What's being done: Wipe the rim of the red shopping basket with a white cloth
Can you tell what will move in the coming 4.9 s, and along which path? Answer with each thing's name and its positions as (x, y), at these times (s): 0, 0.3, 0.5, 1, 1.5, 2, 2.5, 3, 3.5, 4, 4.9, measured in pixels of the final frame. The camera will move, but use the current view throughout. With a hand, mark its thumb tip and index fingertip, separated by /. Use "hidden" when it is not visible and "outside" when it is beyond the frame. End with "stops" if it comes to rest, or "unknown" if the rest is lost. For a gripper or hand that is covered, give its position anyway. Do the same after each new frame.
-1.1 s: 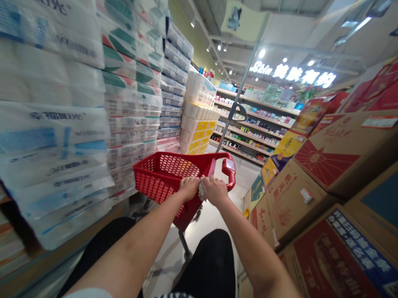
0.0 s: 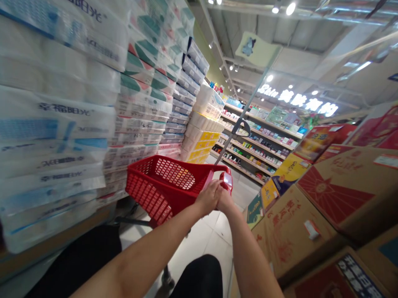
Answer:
white cloth: (218, 195) (211, 205) (213, 200) (209, 203) (205, 205) (203, 206) (204, 207) (206, 206) (207, 207) (198, 206) (196, 204)
left hand: (217, 186)/(219, 181) (209, 194)/(208, 198) (212, 195)/(215, 193) (213, 200)/(213, 200) (208, 198)/(207, 196) (206, 200)/(205, 198) (207, 201)/(207, 198) (209, 204)/(209, 198) (211, 203)/(210, 199) (203, 197)/(201, 198) (199, 195)/(199, 194)
right hand: (209, 194)/(208, 187) (218, 181)/(216, 186) (222, 183)/(218, 187) (224, 192)/(222, 178) (225, 192)/(225, 181) (225, 194)/(227, 182) (226, 194)/(227, 183) (225, 194)/(227, 183) (226, 193)/(226, 184) (219, 198)/(217, 204) (219, 195)/(216, 203)

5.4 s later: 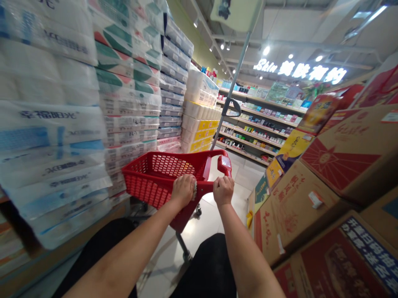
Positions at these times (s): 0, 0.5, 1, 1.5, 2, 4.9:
white cloth: (194, 190) (191, 191) (200, 182) (185, 187) hidden (193, 188)
left hand: (195, 181)/(196, 179) (193, 184)/(194, 180) (203, 189)/(206, 180) (189, 186)/(187, 180) (196, 187)/(197, 180) (195, 194)/(196, 183)
right hand: (218, 178)/(216, 185) (219, 178)/(217, 186) (219, 178)/(217, 185) (219, 179)/(217, 187) (219, 179)/(216, 186) (222, 180)/(222, 174)

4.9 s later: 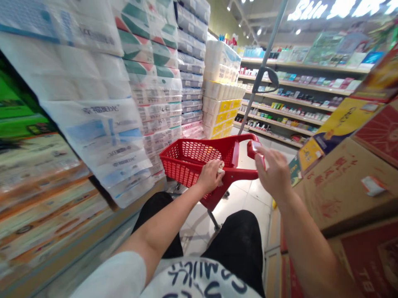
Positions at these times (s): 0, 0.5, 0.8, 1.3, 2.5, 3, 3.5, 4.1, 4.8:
red shopping cart: (202, 161) (207, 159) (210, 158) (208, 159) stops
white cloth: (220, 168) (211, 177) (208, 169) (206, 178) (209, 176) (208, 184) (208, 181) stops
left hand: (222, 174)/(223, 163) (211, 172)/(213, 167) (207, 166)/(210, 161) (208, 182)/(207, 173) (207, 175)/(208, 171) (207, 177)/(208, 173) unknown
right hand: (251, 161)/(250, 155) (244, 167)/(244, 175) (237, 166)/(238, 173) (229, 163)/(230, 169) stops

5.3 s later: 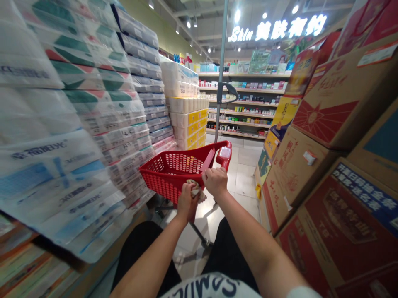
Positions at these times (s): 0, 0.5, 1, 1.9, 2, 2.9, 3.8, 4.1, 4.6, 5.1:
white cloth: (197, 192) (198, 197) (200, 196) (204, 198) (201, 199) (201, 199) (204, 198) (203, 196) (201, 191) (198, 188)
left hand: (196, 193)/(195, 188) (200, 199)/(203, 192) (202, 198)/(204, 190) (203, 198)/(204, 191) (202, 199)/(204, 193) (202, 200)/(204, 192) (203, 198)/(205, 191) (203, 198)/(205, 190) (202, 192)/(203, 185) (200, 188)/(200, 182)

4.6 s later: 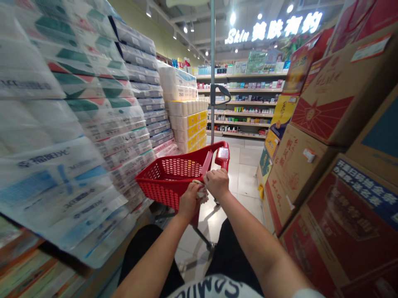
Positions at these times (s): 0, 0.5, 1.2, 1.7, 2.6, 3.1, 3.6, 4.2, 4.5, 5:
white cloth: (201, 192) (198, 189) (198, 186) (201, 186) (198, 183) (197, 185) (198, 180) (198, 189) (197, 186) (195, 193)
left hand: (203, 194)/(203, 186) (200, 189)/(200, 183) (196, 187)/(199, 177) (203, 189)/(201, 177) (200, 182)/(199, 183) (199, 179)/(198, 181) (197, 178)/(197, 182) (200, 182)/(199, 183) (199, 182)/(199, 183) (196, 184)/(197, 187)
right hand: (207, 174)/(209, 179) (207, 174)/(209, 179) (206, 175)/(208, 180) (206, 175)/(209, 180) (205, 178)/(209, 184) (205, 178)/(209, 185) (205, 178)/(208, 185) (205, 179)/(208, 186) (205, 180)/(208, 186) (201, 184)/(205, 191)

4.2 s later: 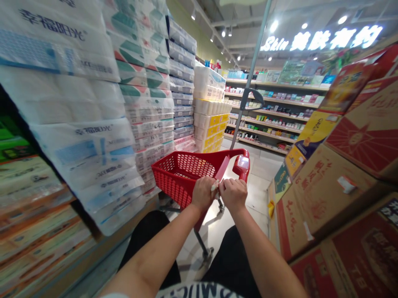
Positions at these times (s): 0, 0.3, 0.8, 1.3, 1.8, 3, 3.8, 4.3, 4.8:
red shopping cart: (194, 175) (194, 174) (195, 175) (195, 175) (202, 178) (226, 175) (233, 175) stops
white cloth: (215, 189) (214, 185) (212, 192) (214, 192) (214, 198) (215, 180) (217, 180) (214, 189) (217, 181)
left hand: (218, 182)/(216, 183) (217, 182)/(216, 183) (214, 184)/(214, 186) (215, 181)/(216, 186) (218, 192)/(216, 198) (218, 181)/(213, 187) (219, 178)/(216, 184) (218, 183)/(217, 185) (221, 180)/(216, 187)
right hand: (223, 181)/(225, 188) (224, 181)/(225, 189) (220, 185)/(222, 192) (234, 187)/(233, 194) (231, 196)/(230, 207) (224, 180)/(223, 187) stops

